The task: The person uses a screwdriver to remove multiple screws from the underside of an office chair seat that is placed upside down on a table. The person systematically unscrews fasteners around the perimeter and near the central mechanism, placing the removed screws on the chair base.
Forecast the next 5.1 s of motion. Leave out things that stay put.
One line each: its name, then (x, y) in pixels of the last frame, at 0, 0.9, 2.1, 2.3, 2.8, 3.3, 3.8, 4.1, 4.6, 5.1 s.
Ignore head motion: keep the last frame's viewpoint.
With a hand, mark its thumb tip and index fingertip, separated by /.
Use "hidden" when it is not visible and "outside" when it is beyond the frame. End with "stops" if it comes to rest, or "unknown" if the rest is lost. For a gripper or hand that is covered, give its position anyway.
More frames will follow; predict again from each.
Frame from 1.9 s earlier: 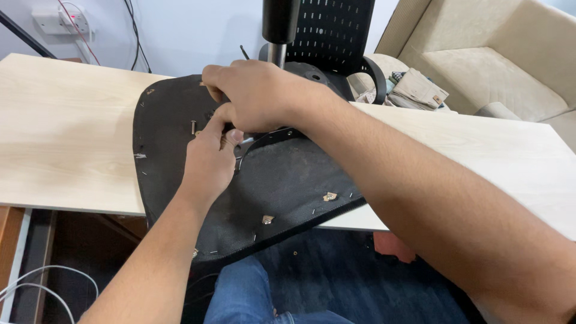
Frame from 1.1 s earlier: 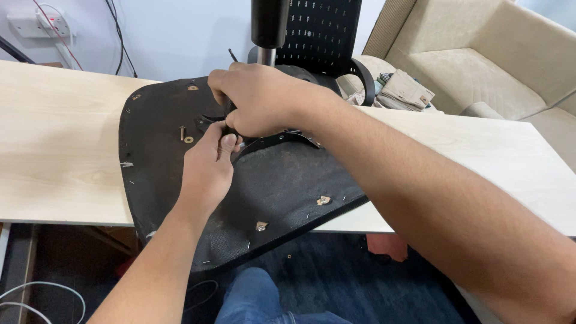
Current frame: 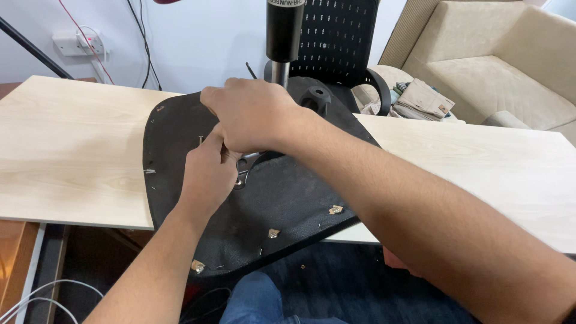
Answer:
black-handled screwdriver: (225, 147) (232, 138) (219, 142) (219, 138) (219, 142) (215, 137) (210, 144) (215, 137) (223, 140) (225, 135)
left hand: (241, 145)/(236, 133) (241, 146)/(239, 137) (238, 147)/(230, 138) (234, 146)/(229, 138) (235, 149)/(225, 140) (228, 143)/(224, 137) (235, 147)/(225, 143) (236, 145)/(229, 141) (242, 149)/(229, 137) (238, 146)/(233, 135)
right hand: (222, 131)/(223, 108) (236, 132)/(228, 108) (207, 115)/(225, 107) (218, 119)/(232, 102) (224, 131)/(221, 114) (205, 115)/(219, 104) (214, 133)/(219, 117) (199, 112)/(214, 100) (218, 132)/(223, 115) (210, 115)/(229, 100)

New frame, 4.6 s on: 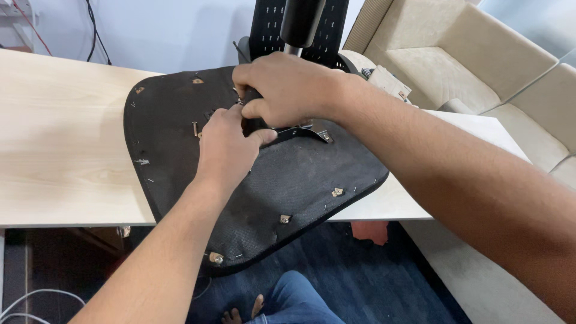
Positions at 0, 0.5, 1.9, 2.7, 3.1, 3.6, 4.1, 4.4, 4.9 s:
left hand: (269, 131)/(253, 120) (264, 129)/(255, 118) (270, 133)/(260, 122) (264, 128)/(270, 122) (273, 135)/(267, 119) (263, 129)/(257, 124) (260, 132)/(258, 120) (258, 133)/(252, 124) (262, 130)/(250, 127)
right hand: (250, 114)/(252, 97) (245, 97)/(260, 82) (257, 120)/(250, 101) (255, 100)/(270, 87) (252, 104)/(271, 93) (254, 115)/(256, 98) (253, 114)/(253, 98) (251, 113)/(251, 100) (243, 110)/(234, 97)

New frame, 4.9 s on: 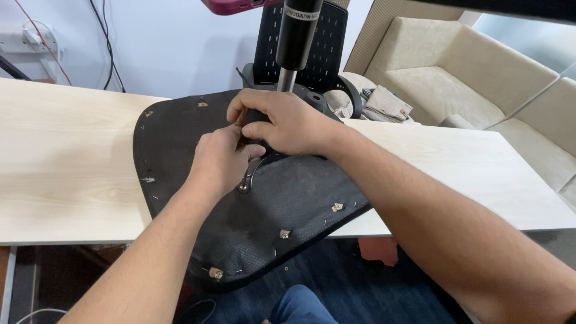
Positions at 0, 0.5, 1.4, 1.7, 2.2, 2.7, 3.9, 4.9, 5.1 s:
black-handled screwdriver: (252, 139) (257, 135) (252, 139) (251, 139) (249, 138) (251, 136) (237, 141) (248, 145) (249, 146)
left hand: (261, 148)/(251, 145) (265, 146)/(258, 138) (264, 148)/(251, 138) (258, 145)/(249, 141) (258, 146)/(246, 140) (260, 145)/(249, 139) (246, 148)/(245, 136) (256, 159)/(257, 155) (254, 158)/(262, 148)
right hand: (243, 130)/(235, 118) (250, 125)/(249, 103) (254, 128)/(246, 110) (251, 130)/(243, 109) (249, 125)/(242, 106) (249, 123)/(241, 104) (230, 128)/(235, 106) (246, 141)/(249, 114) (241, 138)/(256, 113)

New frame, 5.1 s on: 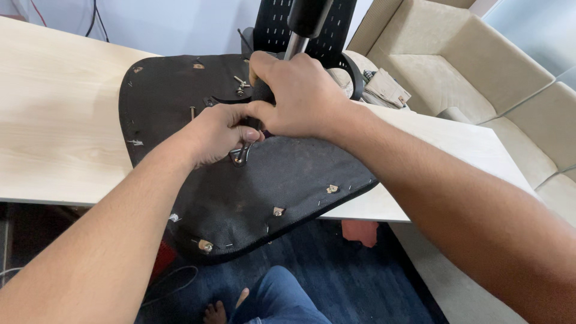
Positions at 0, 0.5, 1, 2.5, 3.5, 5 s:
black-handled screwdriver: (254, 120) (257, 117) (282, 202) (304, 185) (305, 196) (309, 171)
left hand: (257, 134)/(266, 124) (245, 141)/(241, 122) (169, 148)/(146, 123) (186, 138)/(142, 111) (162, 144)/(110, 136) (225, 142)/(205, 125)
right hand: (247, 111)/(265, 85) (260, 98)/(272, 60) (317, 177)/(318, 181) (338, 160)/(329, 175) (325, 165)/(325, 176) (319, 134)/(322, 139)

